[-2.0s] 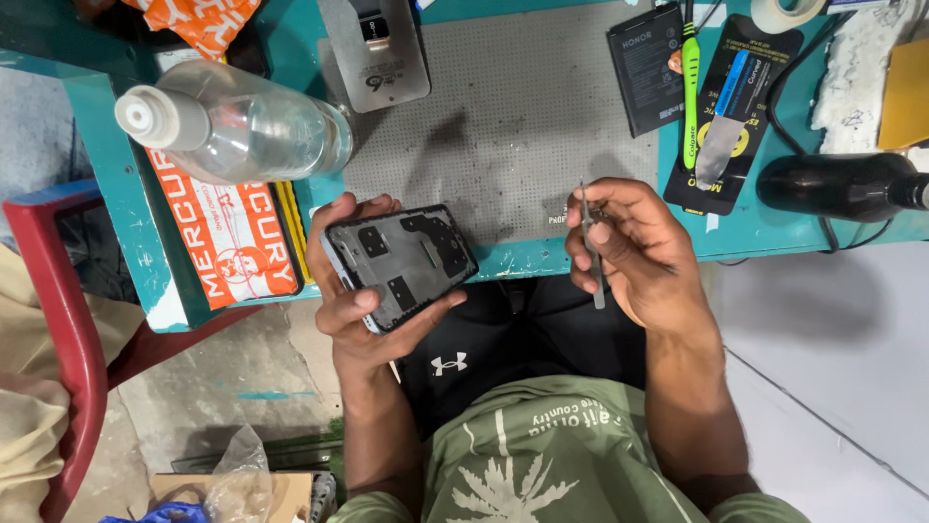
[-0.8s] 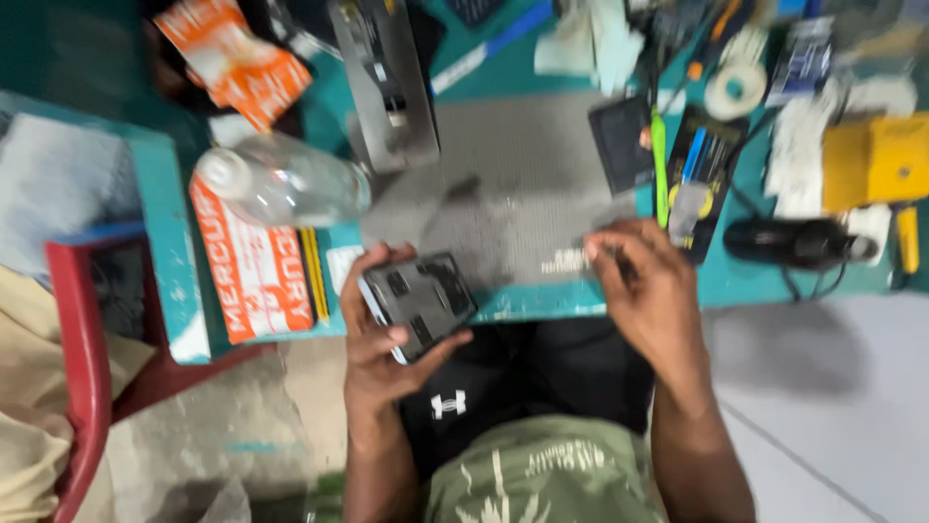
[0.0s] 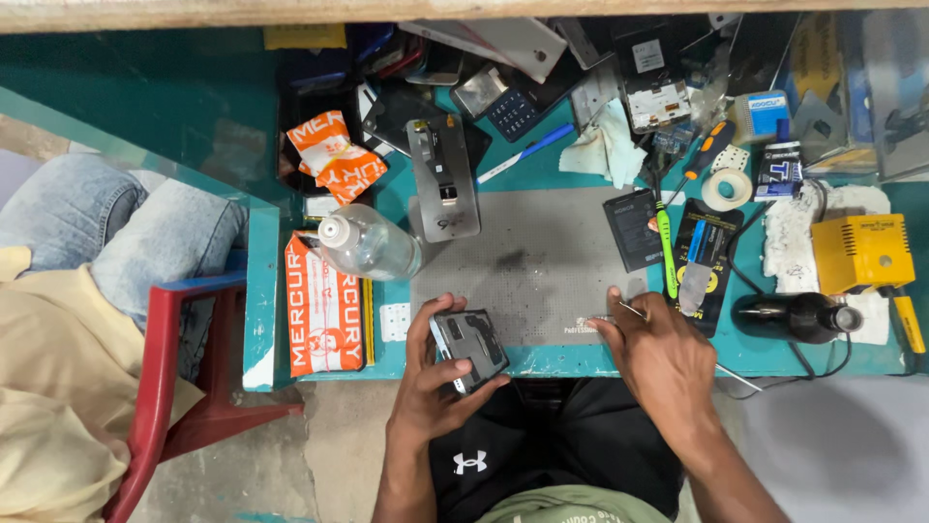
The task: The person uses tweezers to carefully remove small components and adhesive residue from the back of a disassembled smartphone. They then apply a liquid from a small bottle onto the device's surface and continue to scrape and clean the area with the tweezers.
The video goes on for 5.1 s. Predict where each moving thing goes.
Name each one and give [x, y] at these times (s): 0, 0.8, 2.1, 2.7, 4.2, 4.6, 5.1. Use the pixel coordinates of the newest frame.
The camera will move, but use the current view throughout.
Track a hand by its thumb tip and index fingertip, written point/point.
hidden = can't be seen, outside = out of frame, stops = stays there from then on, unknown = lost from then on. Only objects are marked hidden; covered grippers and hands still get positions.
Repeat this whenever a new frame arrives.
disassembled smartphone frame: [469, 349] [477, 331] [460, 347] [462, 354] [493, 349] stops
metal tweezers: [682, 346] [564, 337] [538, 268] [533, 267] [530, 272] [536, 276] [540, 283]
left hand: [509, 385]/[469, 360] [512, 367]/[479, 346] [442, 400]/[426, 303] [457, 399]/[429, 308] [510, 392]/[499, 368] stops
right hand: [595, 326]/[613, 295] [590, 347]/[581, 278] [508, 300]/[519, 284] [505, 297]/[519, 279] [501, 308]/[515, 291] [504, 311]/[518, 294] [507, 314]/[524, 297]

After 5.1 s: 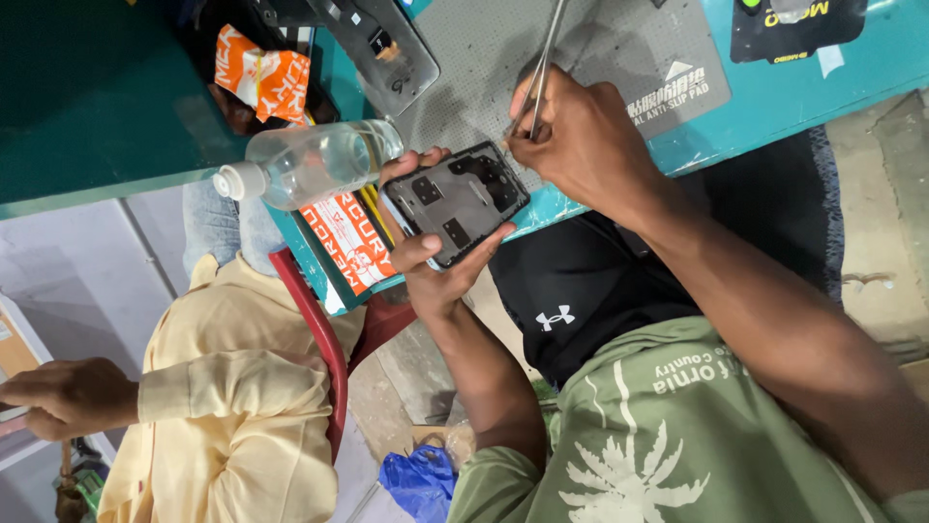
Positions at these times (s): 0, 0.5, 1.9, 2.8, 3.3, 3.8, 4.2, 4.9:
metal tweezers: [539, 73] [530, 69] [542, 73] [515, 64] [520, 72] [519, 70] [519, 68] [525, 81]
left hand: [519, 232]/[436, 234] [519, 227]/[438, 231] [445, 289]/[412, 189] [441, 278]/[405, 184] [446, 275]/[404, 187] [444, 278]/[404, 186] [469, 272]/[413, 183] [522, 233]/[444, 243]
right hand: [509, 138]/[523, 105] [504, 140]/[518, 103] [503, 136]/[516, 103] [494, 118]/[510, 94] [505, 129]/[518, 103] [502, 125]/[515, 98] [499, 133]/[510, 101] [514, 139]/[520, 115]

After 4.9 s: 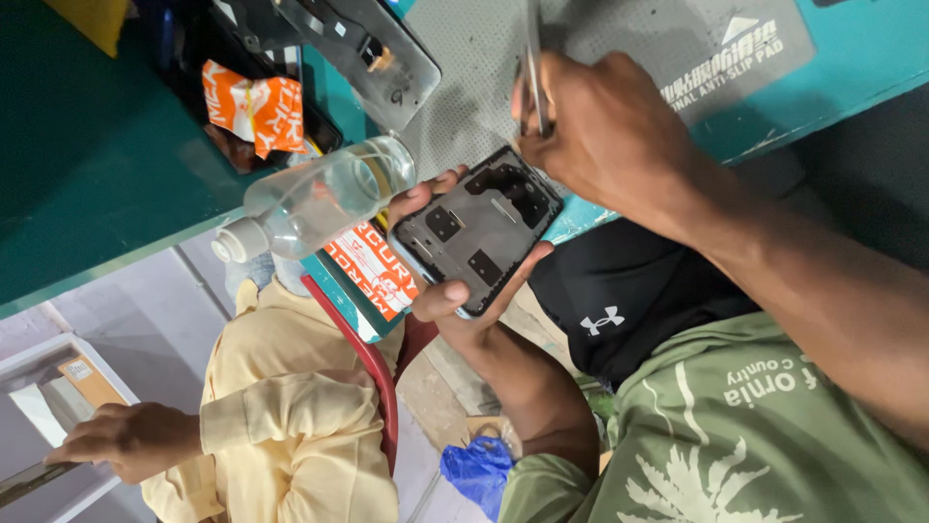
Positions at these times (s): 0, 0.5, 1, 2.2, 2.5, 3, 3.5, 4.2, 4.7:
metal tweezers: [530, 70] [534, 72] [537, 73] [542, 55] [533, 50] [547, 60] [646, 141] [615, 183] [592, 226]
left hand: [549, 242]/[465, 279] [545, 247]/[462, 277] [551, 247]/[472, 280] [461, 317]/[404, 224] [497, 293]/[400, 220] [451, 308]/[402, 213] [460, 304]/[413, 201] [467, 303]/[420, 204] [478, 304]/[424, 207]
right hand: [527, 138]/[529, 110] [529, 148]/[534, 114] [534, 144]/[538, 120] [525, 143]/[538, 109] [520, 139]/[535, 102] [528, 138]/[538, 107] [589, 159]/[572, 118] [580, 192]/[568, 148] [569, 170]/[567, 123]

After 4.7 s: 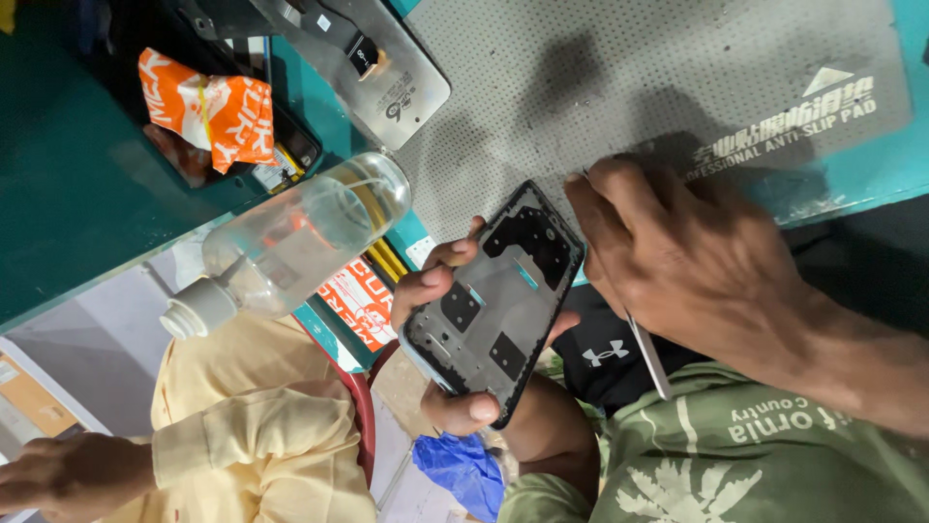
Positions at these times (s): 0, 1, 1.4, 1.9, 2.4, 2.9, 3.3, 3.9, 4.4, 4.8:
disassembled smartphone frame: [493, 301] [480, 307] [475, 307] [465, 308] [452, 306] [451, 309] [447, 307] [450, 303] [465, 288] [469, 283]
metal tweezers: [627, 308] [816, 292] [815, 243] [808, 250] [857, 323] [720, 363] [837, 401] [651, 292] [636, 268] [612, 266]
left hand: [496, 404]/[433, 285] [490, 387]/[429, 289] [483, 379]/[427, 284] [472, 383]/[419, 284] [466, 371]/[411, 268] [464, 373]/[411, 263] [490, 367]/[416, 280] [450, 375]/[387, 279] [453, 378]/[397, 284] [466, 375]/[409, 275]
right hand: [603, 235]/[606, 179] [702, 262]/[646, 211] [746, 239]/[648, 249] [740, 239]/[649, 190] [726, 312]/[701, 187] [716, 321]/[723, 186] [723, 326]/[731, 267] [581, 281]/[590, 234] [592, 256]/[582, 219] [584, 253]/[575, 217]

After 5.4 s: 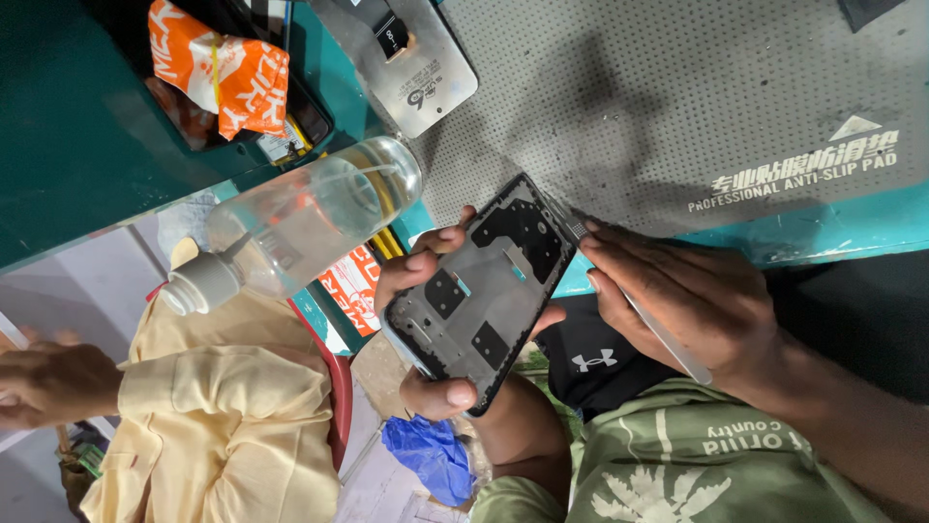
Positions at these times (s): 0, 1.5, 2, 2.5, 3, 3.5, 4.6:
metal tweezers: [627, 291] [621, 295] [609, 298] [611, 299] [604, 293] [600, 290] [610, 294]
left hand: [468, 383]/[422, 272] [474, 379]/[423, 264] [474, 378]/[426, 264] [475, 371]/[424, 268] [464, 372]/[418, 258] [475, 375]/[430, 258] [509, 368]/[441, 235]
right hand: [599, 269]/[594, 239] [593, 265]/[591, 247] [579, 267]/[579, 245] [582, 268]/[583, 250] [577, 261]/[579, 247] [573, 261]/[575, 244] [579, 268]/[584, 246]

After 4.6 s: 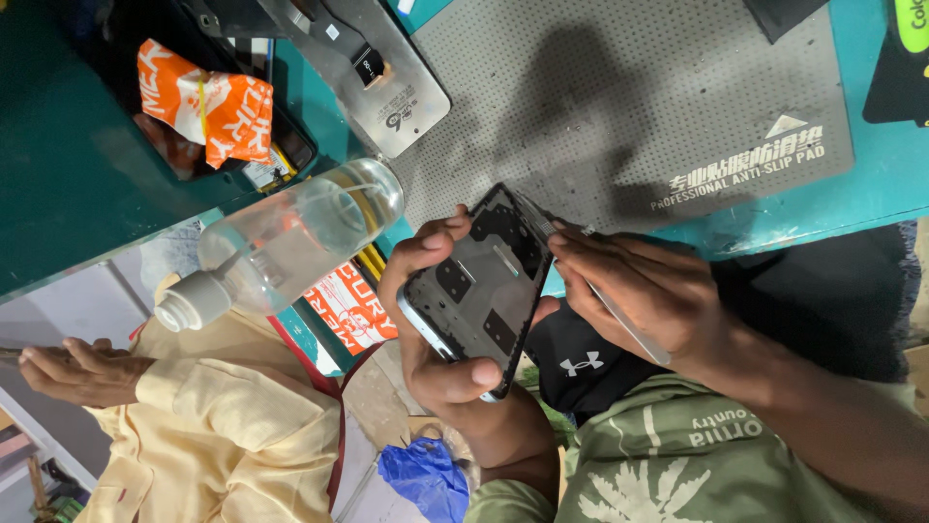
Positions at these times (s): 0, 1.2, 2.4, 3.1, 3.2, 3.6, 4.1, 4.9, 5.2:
metal tweezers: [592, 285] [590, 278] [586, 281] [585, 281] [584, 281] [590, 274] [592, 275] [606, 269] [624, 245]
left hand: [502, 354]/[433, 239] [486, 358]/[433, 232] [484, 375]/[432, 240] [489, 362]/[428, 235] [487, 360]/[429, 234] [487, 365]/[436, 243] [497, 364]/[437, 249] [484, 385]/[430, 259] [480, 383]/[422, 255]
right hand: [563, 265]/[565, 240] [568, 258]/[572, 235] [567, 261]/[566, 231] [563, 265]/[565, 240] [562, 265]/[566, 239] [573, 262]/[577, 225] [567, 257]/[571, 234] [574, 279]/[583, 230] [587, 269]/[598, 203]

